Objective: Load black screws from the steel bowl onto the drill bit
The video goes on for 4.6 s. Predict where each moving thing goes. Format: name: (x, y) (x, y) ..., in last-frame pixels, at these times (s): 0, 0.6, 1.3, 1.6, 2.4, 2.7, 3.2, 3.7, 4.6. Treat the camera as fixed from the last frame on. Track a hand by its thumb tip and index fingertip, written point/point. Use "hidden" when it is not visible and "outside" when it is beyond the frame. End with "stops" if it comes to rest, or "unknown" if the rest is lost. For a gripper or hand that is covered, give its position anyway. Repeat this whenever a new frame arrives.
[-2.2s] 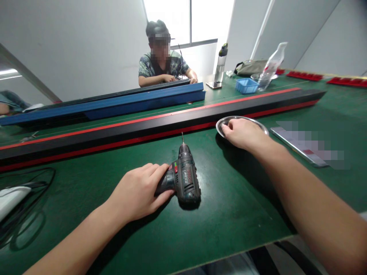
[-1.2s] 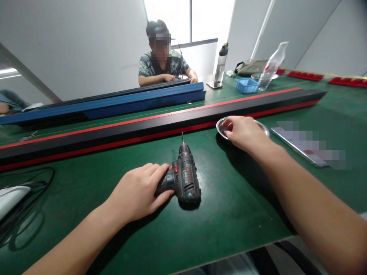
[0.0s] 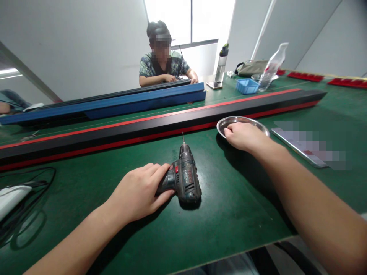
black cordless drill: (184, 178) (184, 178) (184, 178) (184, 178) (185, 178) (185, 178) (184, 178) (185, 178) (185, 186)
left hand: (170, 189)/(170, 171) (170, 189)/(170, 170) (170, 189)/(170, 170) (170, 189)/(170, 170) (170, 189)/(170, 171) (170, 189)/(170, 171) (170, 189)/(170, 171) (171, 189)/(170, 171) (169, 197)/(171, 177)
right hand: (225, 130)/(226, 135) (230, 135)/(223, 130) (219, 129)/(227, 139) (220, 129)/(226, 138) (228, 136)/(224, 132) (227, 135)/(222, 131) (224, 133)/(222, 130) (209, 123)/(216, 123) (198, 126)/(200, 130)

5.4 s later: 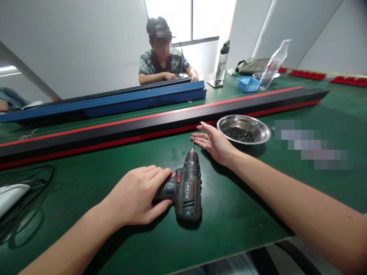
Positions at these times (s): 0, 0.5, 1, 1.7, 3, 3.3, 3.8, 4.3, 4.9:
right hand: (201, 123)/(198, 128) (205, 122)/(200, 127) (206, 120)/(200, 126) (206, 120)/(201, 127) (203, 122)/(197, 128) (196, 129)/(192, 137) (195, 129)/(191, 141) (196, 129)/(191, 140) (196, 129)/(192, 137)

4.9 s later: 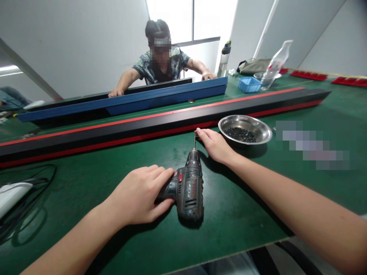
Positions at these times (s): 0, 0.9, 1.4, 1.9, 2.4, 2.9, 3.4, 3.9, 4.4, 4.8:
black cordless drill: (188, 189) (187, 188) (187, 188) (188, 186) (184, 172) (184, 171) (184, 171) (184, 171) (184, 171) (184, 175)
left hand: (170, 197)/(174, 177) (170, 197)/(174, 178) (170, 197)/(174, 178) (172, 195)/(174, 175) (171, 183)/(169, 167) (170, 182)/(168, 167) (171, 182)/(167, 168) (170, 183)/(167, 168) stops
right hand: (196, 129)/(193, 138) (196, 129)/(194, 139) (195, 131)/(192, 138) (195, 131)/(192, 137) (194, 134)/(191, 136) (194, 135)/(191, 137) (193, 137)/(191, 137) (193, 138)/(190, 136) (192, 138)/(190, 136) (208, 124)/(206, 125)

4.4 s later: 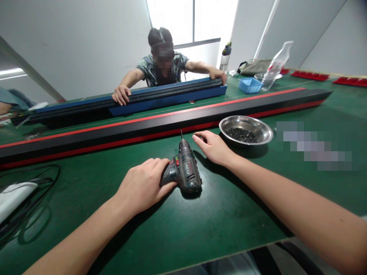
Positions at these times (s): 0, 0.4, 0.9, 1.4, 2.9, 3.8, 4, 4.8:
right hand: (193, 137)/(191, 136) (208, 124)/(206, 124) (237, 107)/(237, 117) (224, 129)/(227, 137) (226, 132)/(227, 131) (231, 134)/(226, 130) (230, 132)/(226, 129) (207, 130)/(201, 127)

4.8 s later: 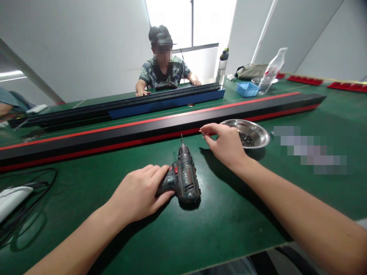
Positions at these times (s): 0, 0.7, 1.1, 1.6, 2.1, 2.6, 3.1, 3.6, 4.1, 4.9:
black cordless drill: (183, 179) (187, 189) (186, 188) (187, 188) (186, 188) (188, 187) (187, 188) (187, 192) stops
small black screw: (202, 134) (196, 135) (194, 136) (194, 137) (194, 138) (184, 142) (184, 144) (186, 144) (192, 139) (192, 141)
left hand: (170, 190)/(170, 172) (171, 197)/(174, 176) (170, 197)/(173, 177) (170, 198)/(174, 177) (170, 198)/(173, 177) (174, 199)/(173, 180) (173, 200)/(172, 182) (173, 203)/(173, 186) (174, 203)/(175, 184) (173, 203)/(176, 181)
right hand: (205, 134)/(199, 132) (197, 137)/(194, 137) (197, 138)/(193, 137) (197, 139)/(193, 139) (196, 139)/(193, 138) (193, 140)/(191, 140) (193, 142)/(191, 142) (192, 142)/(191, 142) (195, 142)/(189, 138) (196, 146)/(187, 141)

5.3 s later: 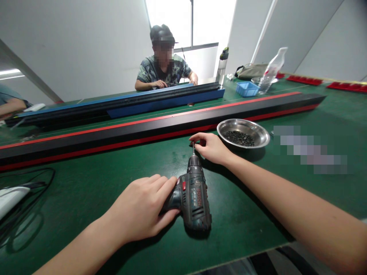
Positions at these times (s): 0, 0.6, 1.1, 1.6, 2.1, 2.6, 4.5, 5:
black cordless drill: (192, 196) (192, 195) (192, 195) (192, 195) (189, 185) (185, 178) stops
small black screw: (193, 143) (193, 143) (193, 143) (193, 143) (184, 139) hidden hidden hidden
left hand: (176, 207)/(178, 184) (176, 206)/(179, 183) (176, 207)/(178, 185) (176, 207)/(179, 184) (175, 197)/(174, 178) (172, 188)/(171, 170) (171, 191)/(170, 175) (172, 191)/(171, 175)
right hand: (197, 146)/(189, 142) (196, 144)/(189, 140) (196, 143)/(190, 141) (195, 143)/(190, 142) (195, 143)/(191, 140) (196, 144)/(191, 142) (230, 112)/(227, 124) unknown

